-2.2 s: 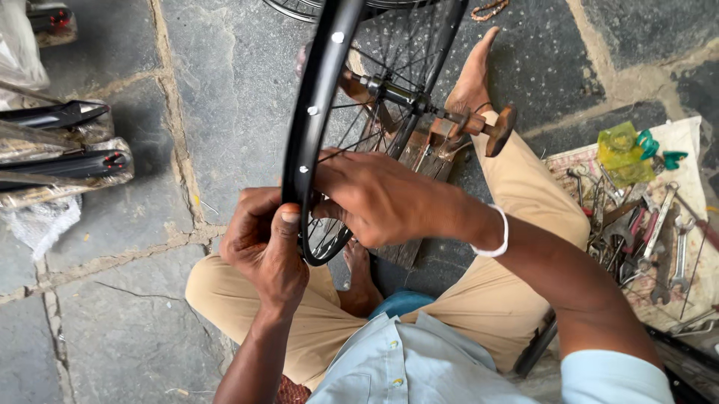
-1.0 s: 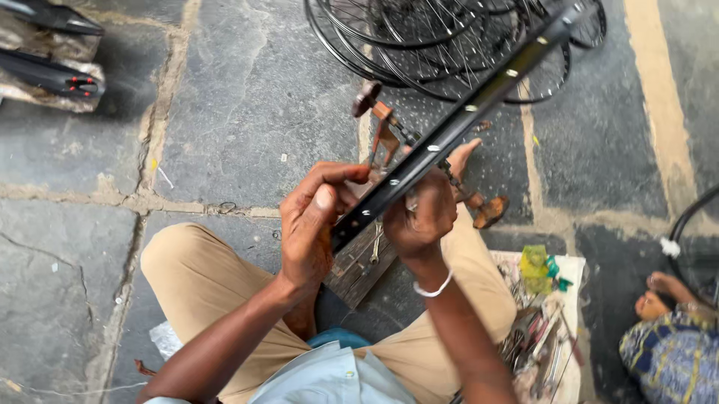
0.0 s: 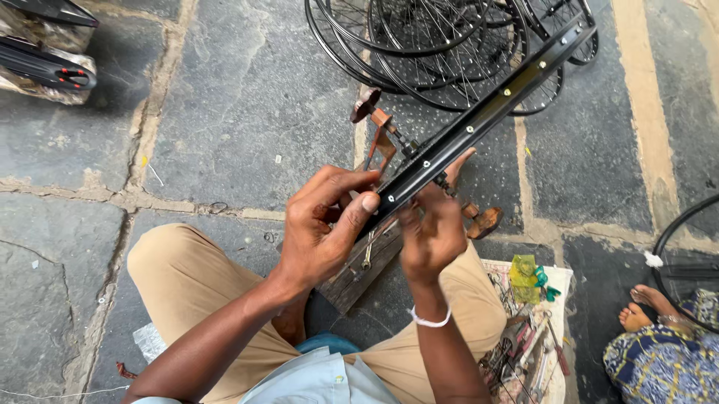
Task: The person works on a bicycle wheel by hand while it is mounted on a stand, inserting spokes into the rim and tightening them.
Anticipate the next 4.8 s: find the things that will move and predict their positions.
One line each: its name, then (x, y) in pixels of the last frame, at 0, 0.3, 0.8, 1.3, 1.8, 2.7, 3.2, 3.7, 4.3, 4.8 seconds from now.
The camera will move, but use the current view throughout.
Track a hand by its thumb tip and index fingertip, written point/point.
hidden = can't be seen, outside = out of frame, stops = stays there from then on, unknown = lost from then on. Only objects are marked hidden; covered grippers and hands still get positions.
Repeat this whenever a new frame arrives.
black spoked bicycle wheel: (452, 140) (451, 140) (454, 139) (455, 144) (447, 147) (444, 149) (443, 147) (445, 153) (440, 154) (435, 155)
small round metal spoke wrench: (416, 209) (406, 207) (406, 206) (424, 198) (412, 204) (389, 224) (414, 196) (406, 222) (404, 205) (394, 214)
left hand: (372, 200)/(373, 176) (375, 198)/(390, 171) (381, 196)/(377, 205) (383, 200)/(380, 213) (379, 200)/(382, 188) (363, 211)/(361, 222) (371, 194)/(359, 194) (388, 200)/(393, 170) (379, 202)/(378, 198) (369, 200)/(365, 216)
right hand: (405, 206)/(420, 192) (406, 208)/(401, 182) (383, 199)/(404, 175) (428, 187)/(431, 176) (412, 195)/(399, 186) (371, 220)/(399, 196) (400, 203)/(422, 178) (397, 222)/(406, 204) (409, 201)/(384, 196) (394, 208)/(382, 201)

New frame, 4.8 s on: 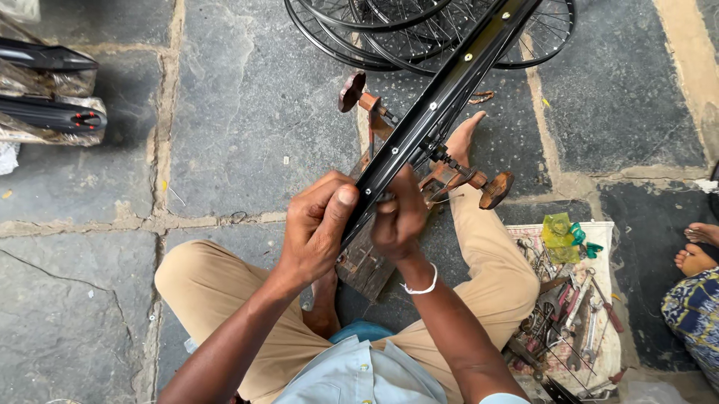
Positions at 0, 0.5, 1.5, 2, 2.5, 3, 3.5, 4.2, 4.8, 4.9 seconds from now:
black spoked bicycle wheel: (418, 128) (412, 131) (411, 139) (415, 139) (415, 140) (414, 143) (409, 137) (411, 135) (416, 142) (424, 142)
small round metal spoke wrench: (386, 196) (386, 191) (402, 263) (339, 271) (336, 266) (335, 272) (334, 269) (344, 276) (385, 230) (393, 214)
left hand: (352, 186)/(354, 203) (348, 193)/(351, 208) (338, 210)/(335, 211) (342, 212)/(338, 214) (345, 211)/(340, 215) (341, 212)/(334, 219) (342, 221)/(334, 218) (346, 213)/(342, 209) (314, 153)/(335, 158) (302, 172)/(327, 173)
right hand: (384, 191)/(374, 184) (385, 193)/(367, 178) (408, 268)/(399, 267) (325, 277)/(338, 267) (322, 263)/(339, 267) (319, 267)/(338, 268) (317, 263)/(340, 273) (328, 274)/(344, 276) (362, 227)/(369, 210) (369, 218)/(377, 195)

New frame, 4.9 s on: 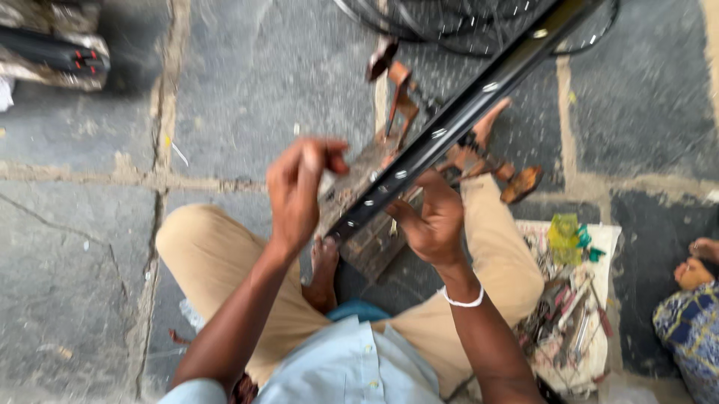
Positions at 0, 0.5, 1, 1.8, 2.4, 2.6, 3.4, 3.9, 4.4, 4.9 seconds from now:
black spoked bicycle wheel: (449, 123) (460, 108) (462, 100) (456, 110) (451, 116) (447, 127) (426, 123) stops
small round metal spoke wrench: (409, 200) (410, 183) (416, 180) (415, 182) (432, 166) (457, 148) (375, 247) (342, 248) (335, 252) (334, 250)
left hand: (315, 149)/(340, 150) (383, 193)/(382, 139) (397, 208)/(383, 165) (394, 213)/(379, 185) (415, 200)/(379, 126) (405, 213)/(382, 140) (338, 196)/(339, 195) (341, 195)/(339, 195) (345, 193)/(341, 196) (342, 193)/(335, 196)
right hand: (382, 203)/(393, 179) (409, 173)/(400, 150) (403, 175)/(393, 145) (408, 168)/(398, 155) (434, 159)/(418, 141) (454, 170)/(450, 155) (379, 257)/(371, 251) (322, 252)/(341, 247) (318, 248)/(338, 254) (322, 243)/(335, 245)

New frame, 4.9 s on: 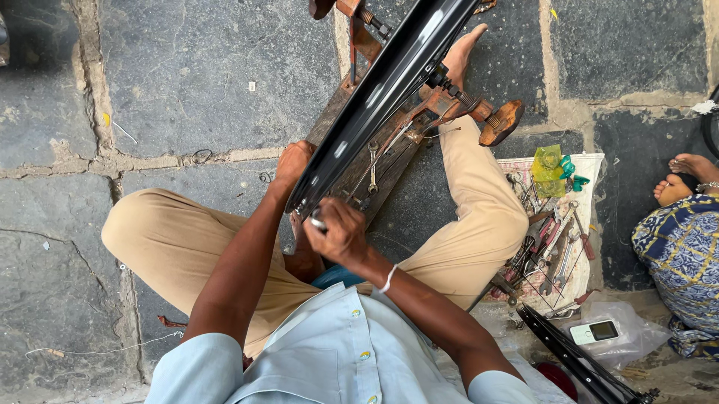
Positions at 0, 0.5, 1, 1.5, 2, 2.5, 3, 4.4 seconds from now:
black spoked bicycle wheel: (404, 58) (396, 58) (389, 49) (394, 45) (432, 78) (436, 68) (452, 52) (439, 53)
small round metal spoke wrench: (317, 221) (320, 234) (323, 212) (350, 193) (379, 200) (382, 178) (400, 160) (390, 138)
left hand: (321, 151)/(315, 155) (318, 157)/(310, 160) (321, 155)/(311, 157) (321, 146)/(309, 154) (318, 235)/(287, 158) (359, 211)/(331, 140) (381, 216)/(366, 124) (373, 209)/(361, 151)
right hand: (302, 215)/(317, 217) (294, 223)/(326, 235) (314, 210)/(326, 208) (338, 200)/(349, 191) (346, 204)/(352, 186) (338, 175)/(373, 150) (396, 166)/(409, 114) (371, 159)/(347, 134)

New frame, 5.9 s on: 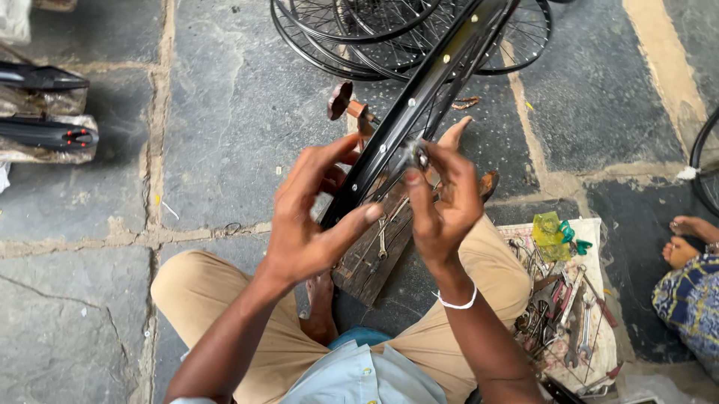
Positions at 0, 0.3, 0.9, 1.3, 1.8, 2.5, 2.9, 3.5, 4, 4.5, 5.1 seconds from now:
black spoked bicycle wheel: (407, 121) (408, 115) (405, 126) (415, 127) (408, 125) (415, 129) (414, 127) (413, 126) (409, 141) (406, 143) (394, 146)
small round metal spoke wrench: (417, 155) (390, 172) (397, 196) (392, 191) (386, 185) (406, 197) (400, 196) (391, 195) (429, 168) (417, 243) (384, 276)
left hand: (374, 210)/(350, 139) (375, 207)/(357, 161) (375, 218)/(368, 168) (373, 210)/(358, 162) (373, 212)/(354, 168) (385, 214)/(368, 177) (377, 220)/(370, 167) (380, 214)/(360, 169) (393, 208)/(377, 147) (311, 185)/(318, 190) (332, 225)/(332, 227)
right hand: (406, 169)/(411, 153) (386, 193)/(371, 152) (382, 193)/(388, 164) (360, 216)/(386, 189) (360, 193)/(383, 166) (374, 193)/(388, 165) (381, 204)/(392, 181) (363, 199)/(391, 172) (433, 185)/(434, 175) (417, 252)/(414, 250) (382, 283)/(382, 283)

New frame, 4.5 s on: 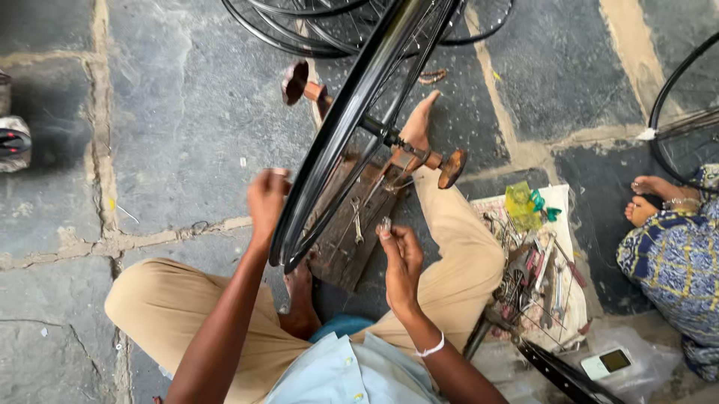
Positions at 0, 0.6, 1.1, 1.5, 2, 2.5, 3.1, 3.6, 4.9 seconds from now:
black spoked bicycle wheel: (365, 118) (355, 122) (361, 124) (360, 123) (361, 121) (361, 119) (340, 122) (347, 116) (341, 112)
small round metal spoke wrench: (385, 226) (357, 261) (323, 270) (306, 266) (300, 269) (314, 267) (304, 235) (329, 202) (332, 182)
left hand: (269, 175)/(278, 179) (301, 212)/(302, 213) (300, 210)/(298, 215) (302, 209)/(297, 214) (302, 206)/(299, 218) (305, 203)/(299, 212) (271, 158)/(283, 160) (281, 223)/(270, 188) (285, 203)/(280, 182)
right hand: (385, 234)/(383, 233) (356, 269)/(356, 269) (323, 273)/(324, 274) (289, 271)/(305, 266) (288, 266)/(302, 269) (303, 276)/(314, 268) (301, 246)/(305, 224) (318, 205)/(310, 185) (325, 203)/(349, 174)

